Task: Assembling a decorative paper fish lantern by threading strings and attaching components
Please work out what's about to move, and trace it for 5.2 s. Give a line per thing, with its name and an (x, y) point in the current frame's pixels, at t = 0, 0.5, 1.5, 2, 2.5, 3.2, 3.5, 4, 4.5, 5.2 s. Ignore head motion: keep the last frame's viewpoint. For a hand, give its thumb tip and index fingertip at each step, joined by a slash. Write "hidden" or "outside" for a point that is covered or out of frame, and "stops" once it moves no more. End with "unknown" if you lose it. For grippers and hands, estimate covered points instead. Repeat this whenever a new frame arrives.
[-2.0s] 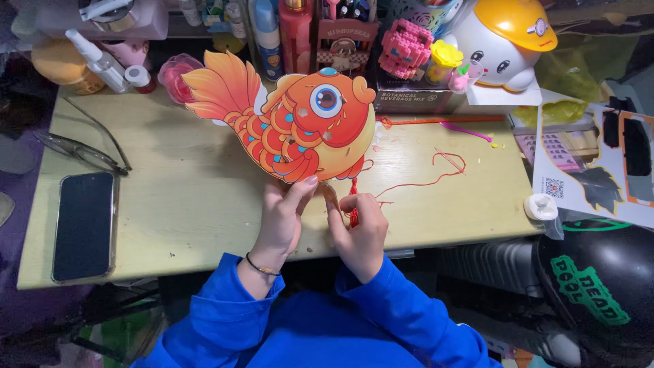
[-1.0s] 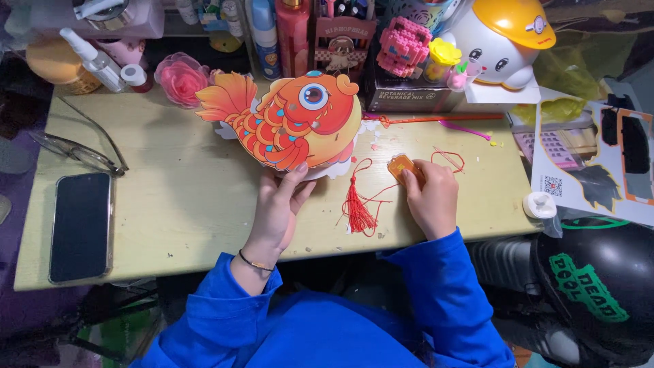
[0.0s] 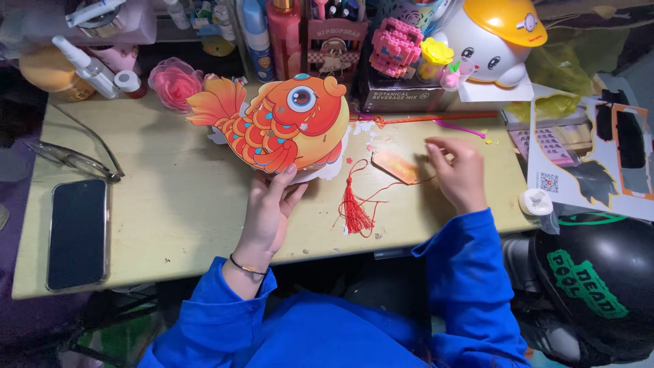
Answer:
orange paper fish cutout: (283, 123) (294, 124) (304, 124) (305, 125) (307, 126) (305, 125) (302, 122) (300, 121) (302, 128) (309, 122)
thin red string: (429, 178) (429, 179) (338, 191) (331, 186) (317, 173) hidden hidden hidden hidden hidden
left hand: (295, 159)/(282, 155) (296, 157)/(288, 156) (304, 153)/(294, 154) (306, 155)/(291, 153) (308, 156)/(292, 157) (304, 154)/(293, 156) (299, 152)/(290, 153) (297, 150)/(286, 151) (302, 157)/(283, 156) (298, 181)/(284, 160)
right hand: (429, 149)/(425, 142) (429, 152)/(432, 150) (333, 174)/(349, 181) (334, 169)/(346, 178) (331, 168)/(341, 181) (346, 176)/(348, 184) (360, 172)/(366, 176) (364, 171)/(362, 175) (373, 173)/(355, 175) (331, 150)/(331, 149)

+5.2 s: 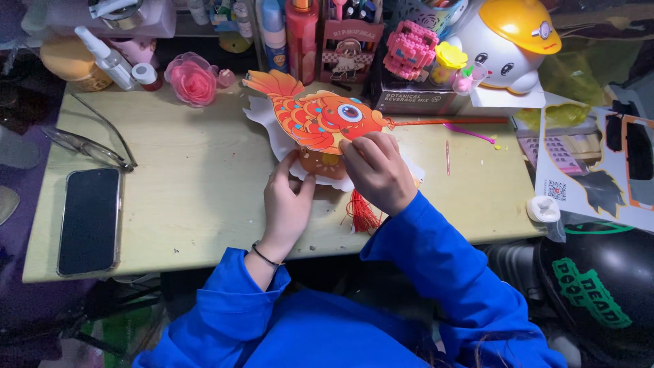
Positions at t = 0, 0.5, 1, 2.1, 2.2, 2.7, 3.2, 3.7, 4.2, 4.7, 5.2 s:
orange paper fish cutout: (321, 121) (323, 122) (323, 127) (326, 128) (326, 128) (325, 127) (321, 130) (322, 133) (318, 133) stops
lantern ring with white fish-shaped backing: (322, 167) (325, 167) (334, 179) (292, 164) (292, 164) (335, 186) (320, 182) (320, 185) stops
left hand: (307, 178)/(294, 157) (310, 178)/(289, 150) (310, 167)/(325, 161) (349, 170)/(349, 170) (348, 171)/(348, 170) (329, 167)/(338, 152) (290, 149)/(298, 144) (297, 148)/(299, 141) (290, 148)/(295, 141) (285, 151)/(282, 153) (277, 151)/(285, 149)
right hand: (344, 148)/(343, 147) (347, 153)/(346, 151) (358, 174)/(375, 151) (343, 178)/(345, 175) (342, 178)/(344, 175) (340, 177)/(343, 171) (336, 181)/(340, 170) (333, 181)/(339, 171) (334, 180)/(341, 174) stops

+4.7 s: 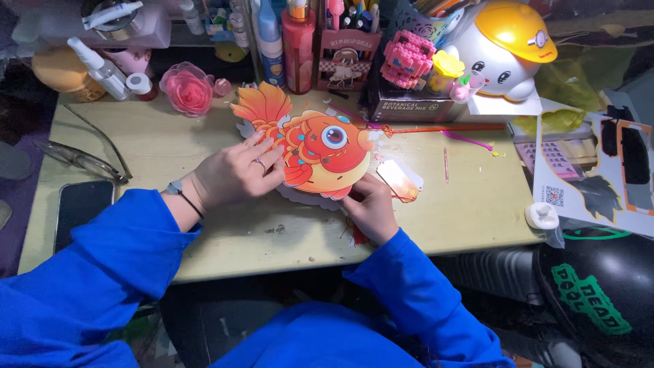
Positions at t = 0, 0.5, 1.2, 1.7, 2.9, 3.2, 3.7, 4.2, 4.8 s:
orange paper fish cutout: (310, 144) (313, 143) (315, 145) (316, 139) (311, 125) (315, 129) (319, 140) (315, 149) (323, 149)
lantern ring with white fish-shaped backing: (313, 198) (313, 196) (313, 193) (287, 178) (357, 161) (371, 150) (286, 182) (310, 197) (313, 197)
left hand: (282, 161)/(279, 163) (274, 161)/(282, 159) (294, 160)/(305, 155) (355, 162)/(365, 146) (333, 137)/(344, 117) (339, 143)/(349, 129) (361, 168)/(366, 155) (277, 146)/(287, 138) (288, 146)/(296, 136)

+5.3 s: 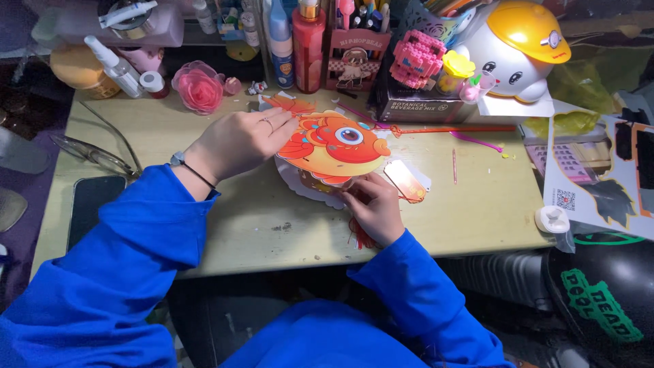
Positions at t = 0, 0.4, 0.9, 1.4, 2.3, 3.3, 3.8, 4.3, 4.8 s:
orange paper fish cutout: (327, 143) (328, 145) (324, 146) (320, 146) (213, 125) (208, 170) stops
lantern ring with white fish-shaped backing: (319, 189) (318, 193) (318, 197) (316, 196) (339, 151) (371, 147) (331, 150) (332, 141) (323, 153)
thin red string: hidden hidden hidden hidden (374, 221) (379, 212) (375, 207) (370, 191) (328, 156)
left hand: (280, 127)/(294, 122) (305, 139)/(311, 136) (301, 144)/(300, 143) (292, 140)/(292, 144) (163, 169)/(176, 140) (348, 182)/(363, 159) (310, 178)/(327, 164) (344, 170)/(338, 170) (294, 137)/(305, 134)
right hand: (338, 191)/(344, 190) (339, 194)/(346, 188) (341, 191)/(346, 187) (340, 193)/(345, 190) (351, 192)/(353, 181) (370, 198)/(387, 163) (376, 203)/(385, 172) (354, 167)/(351, 154) (326, 149)/(332, 149)

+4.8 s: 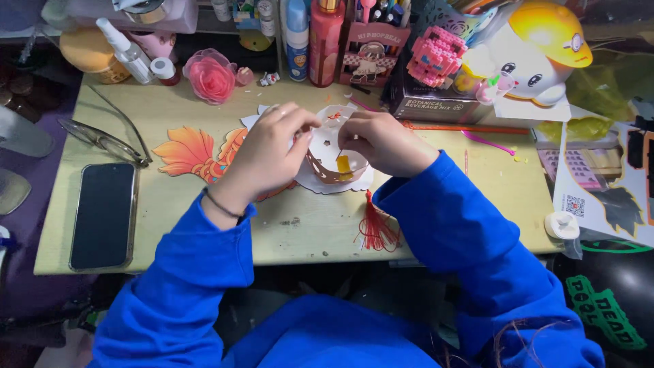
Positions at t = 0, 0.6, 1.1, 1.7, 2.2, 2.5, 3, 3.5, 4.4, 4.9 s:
lantern ring with white fish-shaped backing: (335, 148) (320, 149) (320, 149) (338, 151) (343, 153) (347, 152) (358, 125) stops
thin red string: (341, 151) (370, 178) (391, 197) (389, 192) (370, 165) (365, 169) hidden hidden hidden hidden
left hand: (309, 131)/(320, 128) (331, 207)/(338, 203) (337, 200)/(341, 195) (327, 187)/(336, 180) (321, 174)/(327, 180) (327, 165)/(328, 186) (324, 173)/(322, 190) (327, 170)/(329, 179) (327, 170)/(329, 168) (332, 172)/(332, 168)
right hand: (340, 145)/(345, 144) (331, 165)/(336, 163) (334, 159)/(333, 161) (337, 161)/(336, 164) (339, 142)/(342, 145) (346, 141)/(345, 142) (340, 174)/(348, 169) (336, 159)/(346, 160) (324, 157)/(341, 159) (329, 148)/(342, 151)

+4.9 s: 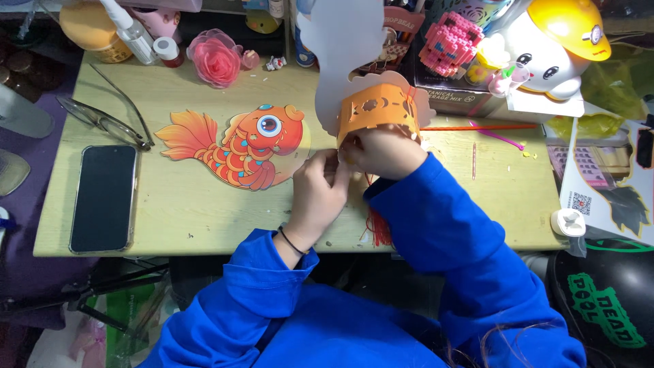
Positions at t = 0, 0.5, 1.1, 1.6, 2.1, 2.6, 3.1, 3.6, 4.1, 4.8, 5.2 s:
lantern ring with white fish-shaped backing: (372, 110) (375, 106) (367, 128) (374, 127) (374, 127) (374, 127) (374, 127) (388, 125) (385, 130) (379, 132) (378, 131)
thin red string: hidden hidden (387, 181) (352, 169) (378, 150) (384, 147) (354, 183) (357, 190) (417, 143) (410, 144) (410, 144)
left hand: (340, 161)/(340, 157) (340, 160)/(341, 158) (341, 174)/(345, 179) (344, 180)/(348, 185) (342, 178)/(346, 182) (337, 188)/(339, 192) (339, 222)/(335, 227) (385, 152)/(383, 144) (374, 133)/(368, 131) (358, 174)/(352, 174) (358, 176)/(352, 176)
right hand: (338, 137)/(350, 141) (348, 142)/(355, 144) (383, 137)/(376, 132) (378, 164)/(395, 147) (392, 145)/(388, 143) (407, 144)/(402, 141) (404, 172)/(403, 159) (396, 152)/(396, 146) (426, 142)/(429, 140) (421, 136)/(425, 134) (424, 136)/(427, 134)

